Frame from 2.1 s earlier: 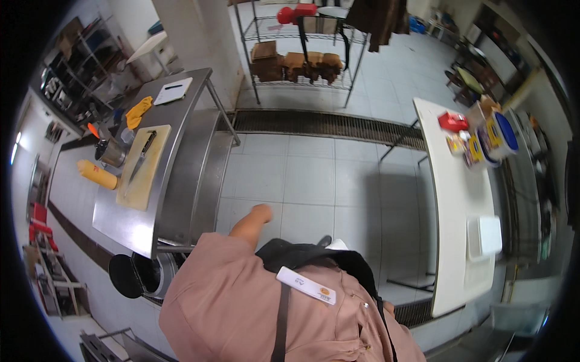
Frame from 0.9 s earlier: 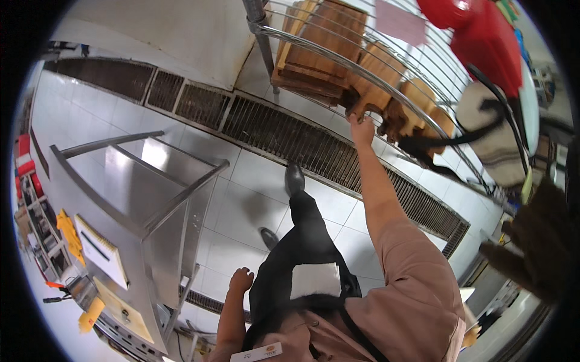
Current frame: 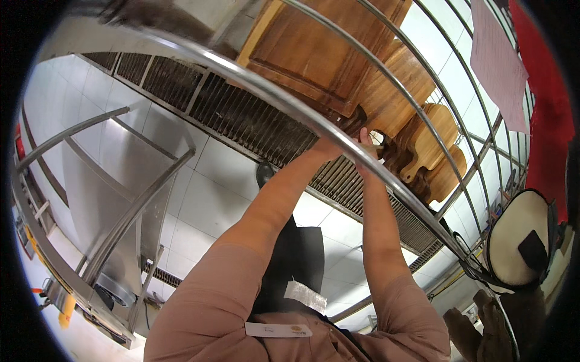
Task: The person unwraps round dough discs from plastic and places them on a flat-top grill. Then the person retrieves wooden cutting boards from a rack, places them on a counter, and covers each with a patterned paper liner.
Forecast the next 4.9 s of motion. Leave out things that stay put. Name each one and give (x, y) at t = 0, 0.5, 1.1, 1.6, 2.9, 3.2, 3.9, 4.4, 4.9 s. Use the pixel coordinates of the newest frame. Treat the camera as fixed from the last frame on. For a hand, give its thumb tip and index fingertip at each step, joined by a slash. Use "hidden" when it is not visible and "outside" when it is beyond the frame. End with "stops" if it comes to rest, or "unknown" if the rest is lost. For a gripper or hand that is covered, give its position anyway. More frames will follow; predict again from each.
rectangular grooved wooden board: (317, 47) (317, 47) (324, 51) (273, 264) (361, 353) (364, 357) (360, 354) stops
wooden paddle board: (396, 91) (388, 119) (352, 243) outside outside outside outside stops
wooden paddle board: hidden hidden hidden (301, 341) outside (341, 360) hidden hidden hidden
pale wooden paddle board: hidden hidden hidden (304, 361) outside outside hidden hidden hidden
white plastic container: (347, 361) (347, 361) (347, 361) (347, 361) (347, 361) (347, 361) (350, 360) (362, 350) (371, 352)
clear plastic lid: hidden hidden hidden hidden outside outside outside (332, 350) (343, 348)
left hand: (362, 143)/(344, 128) (347, 162)/(326, 139) (273, 77)/(267, 76) (224, 231)/(226, 221) (347, 346)/(341, 344) (351, 357)/(353, 352) outside (367, 350)/(369, 351) (363, 352)/(373, 350)
right hand: (365, 130)/(355, 131) (369, 164)/(354, 155) (325, 248)/(306, 238) (282, 346)/(272, 335) outside outside/(325, 358) (324, 359)/(325, 359) (316, 359)/(321, 358) (333, 356)/(339, 355)

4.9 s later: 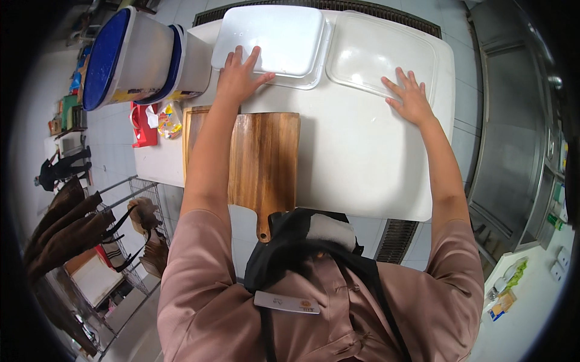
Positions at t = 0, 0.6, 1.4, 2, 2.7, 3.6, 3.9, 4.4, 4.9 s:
wooden paddle board: (262, 161) (266, 160) (378, 150) (340, 145) (315, 163) (326, 159) (329, 161) (334, 165) (334, 165)
wooden paddle board: hidden hidden (268, 175) (264, 164) (363, 188) (392, 166) (397, 175) stops
pale wooden paddle board: hidden hidden (251, 191) (251, 191) (251, 191) (251, 191) (251, 191) (263, 178) (273, 166)
white plastic container: (270, 43) (265, 55) stops
left hand: (273, 77)/(257, 49) (244, 162)/(227, 153) (225, 204)/(228, 198) (283, 223)/(265, 207) (349, 248)/(340, 230) (331, 173)/(319, 144) unknown
right hand: (389, 100)/(384, 80) (314, 153)/(321, 142) (407, 157)/(404, 153) (335, 162)/(361, 143) (391, 194)/(409, 177) (375, 169)/(397, 147) unknown

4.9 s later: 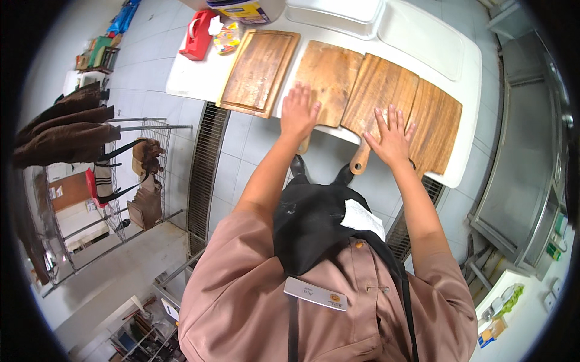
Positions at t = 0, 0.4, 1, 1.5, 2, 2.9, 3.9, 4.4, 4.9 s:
rectangular grooved wooden board: (259, 72) (260, 68) (211, 56) stops
brown patterned paper liner: hidden hidden hidden outside outside (258, 53) (258, 72) stops
left hand: (313, 101)/(302, 83) (281, 93)/(272, 79) outside outside outside (225, 105)/(230, 99) (241, 45)/(240, 22) outside outside
right hand: (366, 134)/(379, 109) (340, 142)/(345, 116) (299, 119)/(309, 99) (273, 113)/(283, 93) (269, 116)/(279, 95) (263, 78)/(281, 71) (276, 111)/(281, 93) (273, 104)/(281, 84) (265, 98)/(273, 78)

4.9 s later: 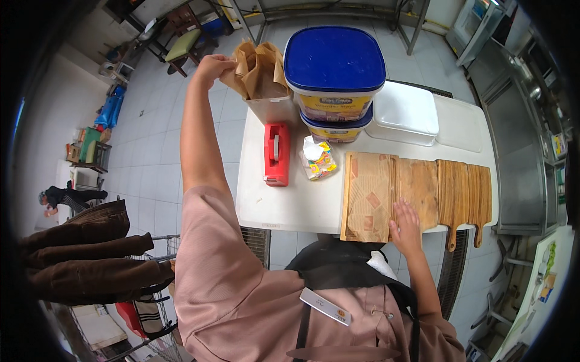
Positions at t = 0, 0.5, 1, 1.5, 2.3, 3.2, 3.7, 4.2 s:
brown patterned paper liner: (237, 72) (275, 30) (436, 169) (433, 194) (425, 188) (416, 192) stops
left hand: (235, 58)/(232, 64) (289, 29)/(282, 22) (415, 214)/(416, 189) (413, 214)/(411, 216) (406, 201)/(404, 204) (401, 213)/(392, 214) (399, 216)/(391, 216) (407, 231)/(406, 215)
right hand: (393, 223)/(396, 204) (406, 199)/(399, 190) (442, 200)/(443, 187) (443, 214)/(438, 214) (442, 204)/(437, 205) (427, 215)/(430, 215) (424, 213)/(429, 202) (410, 214)/(415, 196)

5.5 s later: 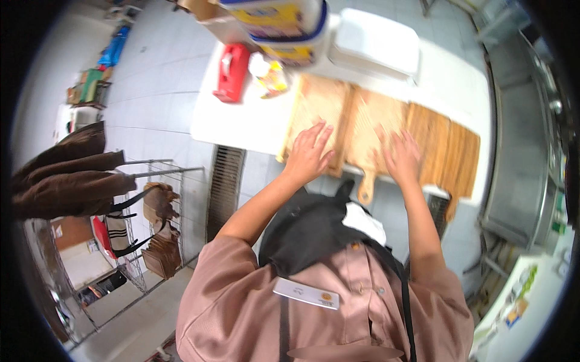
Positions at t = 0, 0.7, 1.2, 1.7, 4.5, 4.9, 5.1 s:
brown patterned paper liner: hidden outside outside outside (439, 184) (461, 164) (455, 152)
left hand: (329, 148)/(324, 122) outside outside outside (476, 205)/(518, 154) (459, 195)/(466, 194) (433, 201)/(437, 200)
right hand: (388, 151)/(396, 135) (370, 186)/(383, 175) (362, 190)/(375, 180) (362, 191)/(376, 181) unknown

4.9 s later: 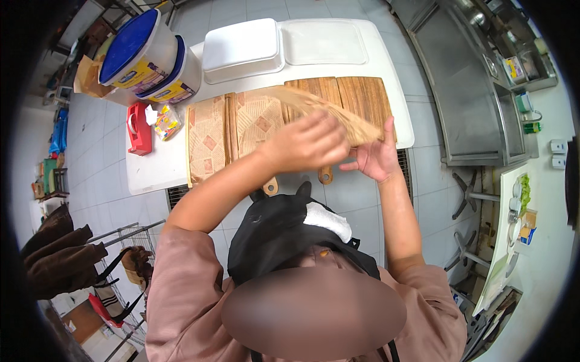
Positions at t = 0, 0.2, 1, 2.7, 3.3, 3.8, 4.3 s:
brown patterned paper liner: (326, 110) (331, 104) (322, 111) (317, 115) (314, 111) stops
left hand: (332, 141)/(337, 137) (328, 163)/(330, 160) (306, 140)/(304, 144) (301, 147)/(298, 143) (315, 159)/(312, 143) (316, 160)/(315, 142) (129, 116)/(118, 113)
right hand: (383, 119)/(342, 128) (356, 133)/(350, 125) (348, 137)/(345, 139) (316, 142)/(318, 123) (321, 138)/(323, 119) (322, 138)/(324, 120) (340, 143)/(346, 128)

